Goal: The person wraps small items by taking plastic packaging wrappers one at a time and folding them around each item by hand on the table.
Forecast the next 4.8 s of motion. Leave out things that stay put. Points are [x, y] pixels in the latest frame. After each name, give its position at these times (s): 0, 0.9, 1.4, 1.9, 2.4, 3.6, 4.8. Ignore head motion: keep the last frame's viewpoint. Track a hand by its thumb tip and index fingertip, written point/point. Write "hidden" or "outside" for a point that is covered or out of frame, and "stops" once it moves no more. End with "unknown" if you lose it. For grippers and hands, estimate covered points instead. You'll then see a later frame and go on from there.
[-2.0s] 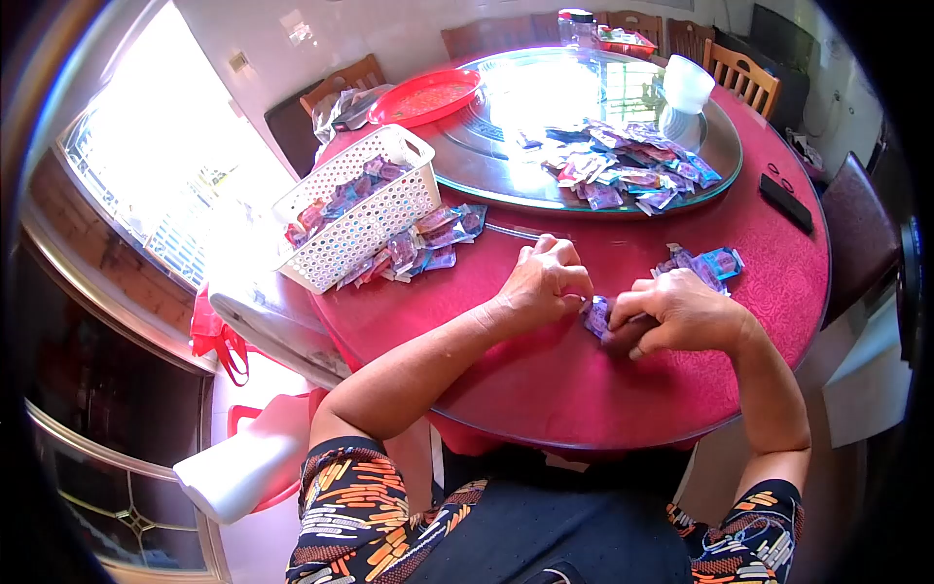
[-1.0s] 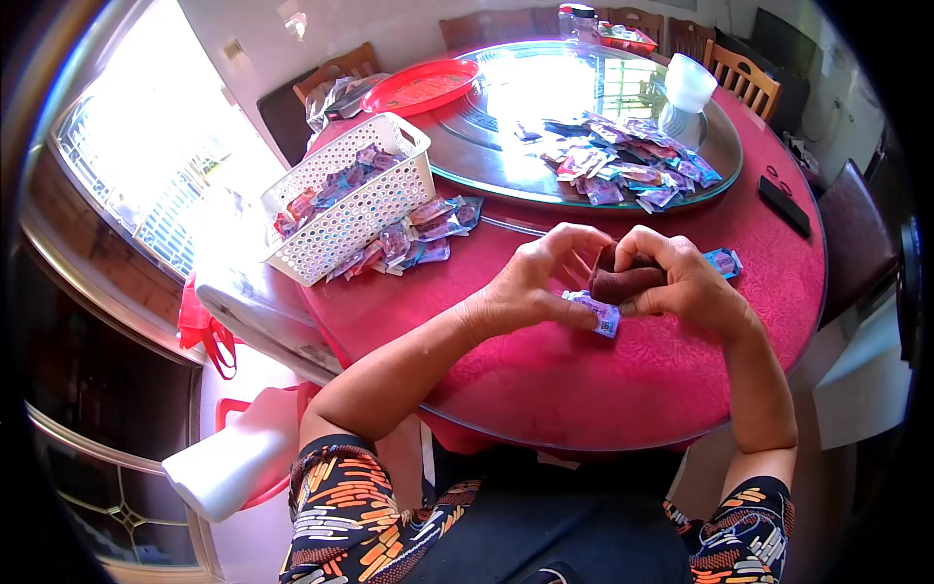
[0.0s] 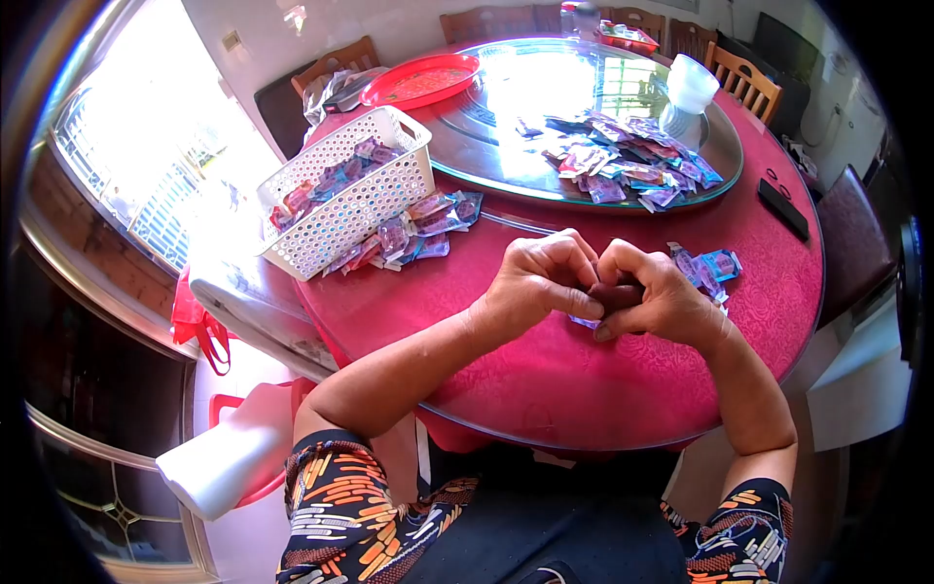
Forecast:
folded dark brown cloth: [614, 296] [612, 296] [609, 286] [625, 295] [602, 300] [595, 309] [594, 302]
left hand: [594, 314]/[589, 291] [594, 318]/[588, 290] [585, 302]/[580, 281] [571, 296]/[580, 278] [568, 297]/[573, 287] [574, 288]/[572, 277] [572, 274]/[571, 270]
right hand: [598, 336]/[611, 290] [604, 334]/[604, 292] [598, 317]/[600, 279] [623, 312]/[621, 292] [605, 319]/[602, 299] [606, 329]/[589, 309] [589, 325]/[589, 291]

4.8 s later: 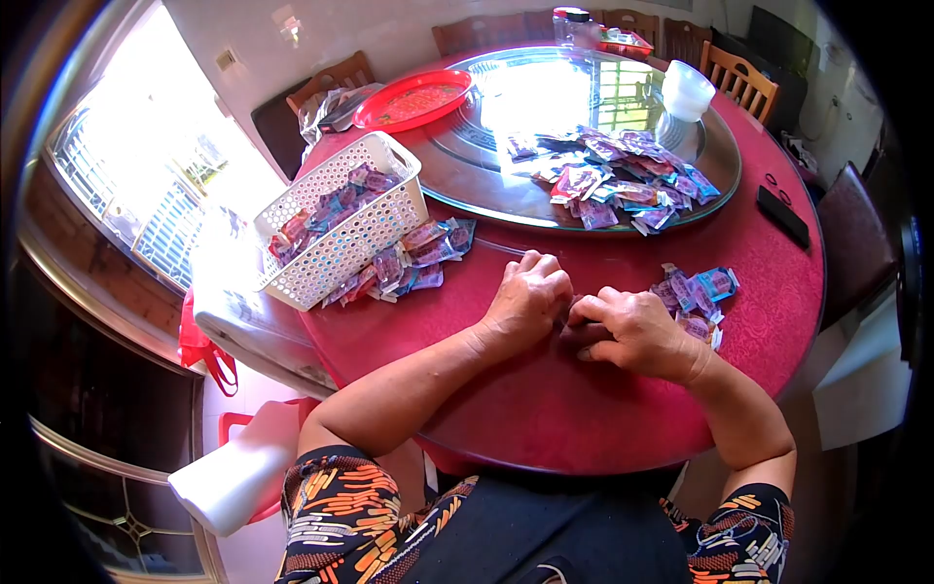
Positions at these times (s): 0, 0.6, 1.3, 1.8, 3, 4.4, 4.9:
folded dark brown cloth: [584, 333] [587, 339] [581, 355] [622, 297] [616, 282] [581, 343] [602, 351]
small purple plastic packet: hidden hidden [582, 313] [586, 342] [573, 319] hidden [576, 321]
left hand: [564, 302]/[563, 298] [565, 303]/[568, 299] [573, 308]/[574, 298] [598, 364]/[591, 326] [565, 294]/[567, 296] [569, 313]/[578, 303] [564, 303]/[571, 296]
right hand: [580, 356]/[580, 322] [583, 359]/[583, 326] [582, 380]/[577, 350] [612, 315]/[604, 285] [608, 296]/[606, 273] [582, 369]/[575, 337] [604, 376]/[592, 344]

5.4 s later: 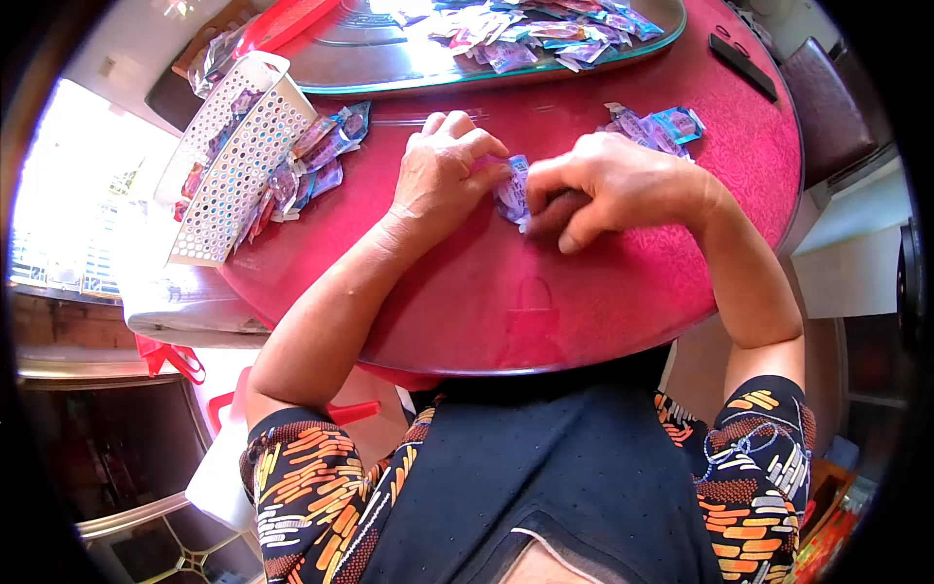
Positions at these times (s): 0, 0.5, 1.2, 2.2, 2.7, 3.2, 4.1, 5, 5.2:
folded dark brown cloth: [555, 216] [545, 255] [525, 247] [526, 160] [524, 187] [537, 193] [534, 188] [509, 214] [513, 191]
small purple plastic packet: [514, 193] [512, 185] [522, 174] [529, 203] [543, 219] [561, 229] [530, 219] hidden hidden
left hand: [498, 167]/[498, 153] [498, 165]/[497, 151] [504, 176]/[492, 162] [488, 182]/[487, 169] [489, 183]/[497, 174] [494, 189]/[499, 174] [491, 180]/[499, 170] [490, 171]/[486, 162] [485, 169]/[480, 159]
right hand: [570, 252]/[541, 212] [568, 288]/[536, 255] [543, 286]/[511, 255] [522, 193]/[513, 152] [525, 215]/[516, 172] [540, 225]/[524, 179] [535, 210]/[520, 169] [511, 240]/[497, 199] [510, 214]/[509, 172]

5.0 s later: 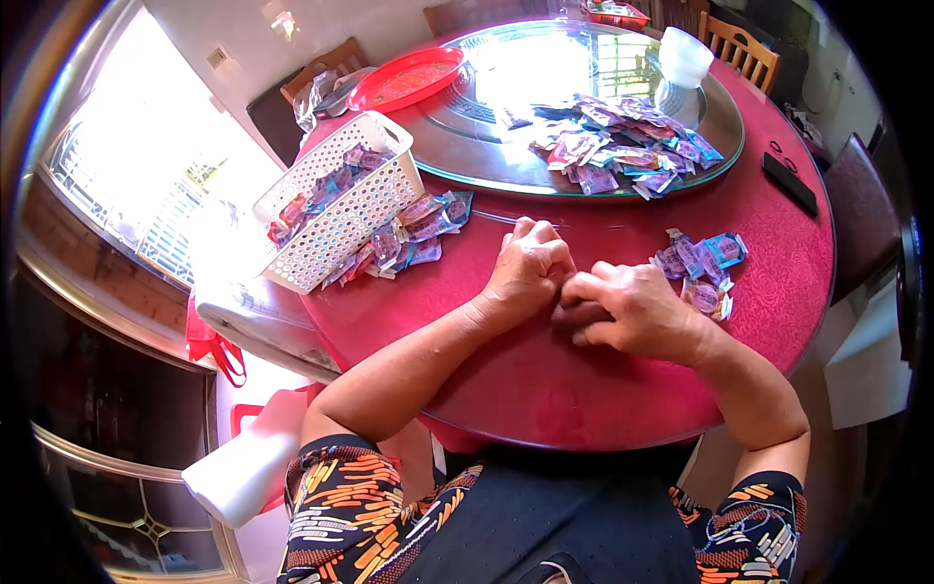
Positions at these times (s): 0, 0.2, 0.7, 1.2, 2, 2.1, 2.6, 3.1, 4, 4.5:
folded dark brown cloth: [578, 317] [583, 298] [601, 295] [598, 334] [592, 315] [593, 315] [604, 309] [606, 308] [601, 278] [607, 279]
right hand: [576, 338]/[570, 303] [578, 317]/[583, 282] [597, 310]/[595, 279] [603, 345]/[590, 317] [600, 334]/[582, 294] [600, 335]/[582, 293] [612, 330]/[592, 294] [611, 329]/[593, 291] [596, 297]/[595, 266] [606, 285]/[604, 271]

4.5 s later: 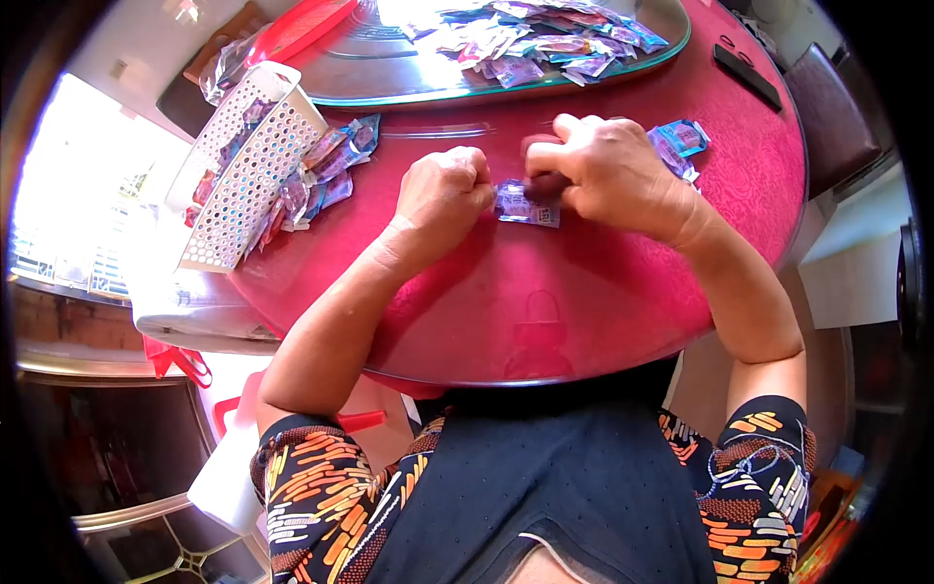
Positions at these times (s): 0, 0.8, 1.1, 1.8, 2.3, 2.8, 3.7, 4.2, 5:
folded dark brown cloth: [544, 178] [576, 191] [577, 192] [559, 183] [556, 172] [570, 109] [529, 178] [518, 201] [532, 175]
small purple plastic packet: [525, 204] [519, 196] [522, 195] [524, 191] [530, 191] [514, 167] [506, 202] stops
left hand: [486, 189]/[477, 184] [474, 201]/[481, 186] [484, 207]/[491, 191] [491, 203]/[490, 193] [498, 205]/[496, 194] [484, 170]/[481, 160] [470, 184]/[479, 176] [482, 208]/[479, 198] [485, 203]/[478, 190]
right hand: [544, 185]/[540, 170] [597, 219]/[569, 195] [600, 219]/[562, 190] [566, 202]/[551, 170] [557, 195]/[550, 164] [562, 130]/[551, 98] [529, 203]/[510, 170] [526, 222]/[505, 192] [539, 194]/[516, 164]

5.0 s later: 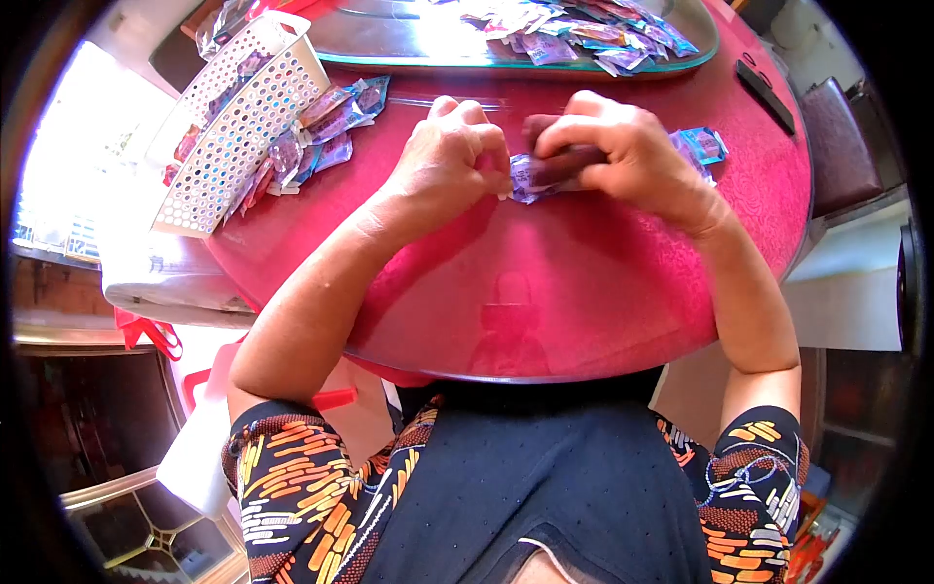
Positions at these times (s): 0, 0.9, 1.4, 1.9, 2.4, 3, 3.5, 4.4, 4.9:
folded dark brown cloth: [559, 161] [534, 186] [569, 140] [568, 143] [558, 149] [555, 179] [596, 156] [597, 158] [616, 99]
small purple plastic packet: [528, 180] hidden hidden [549, 167] [551, 185] [526, 164] [503, 146] hidden hidden
left hand: [500, 184]/[495, 169] [497, 176]/[479, 161] [505, 172]/[497, 157] [516, 167]/[508, 154] [510, 178]/[508, 163] [511, 176]/[505, 160] [480, 158]/[491, 141] [412, 118]/[399, 111] [482, 139]/[470, 120]
right hand: [563, 181]/[543, 146] [537, 208]/[524, 185] [573, 161]/[555, 133] [561, 160]/[555, 127] [562, 168]/[548, 143] [564, 201]/[546, 172] [601, 180]/[594, 140] [607, 182]/[597, 144] [604, 126]/[595, 85]

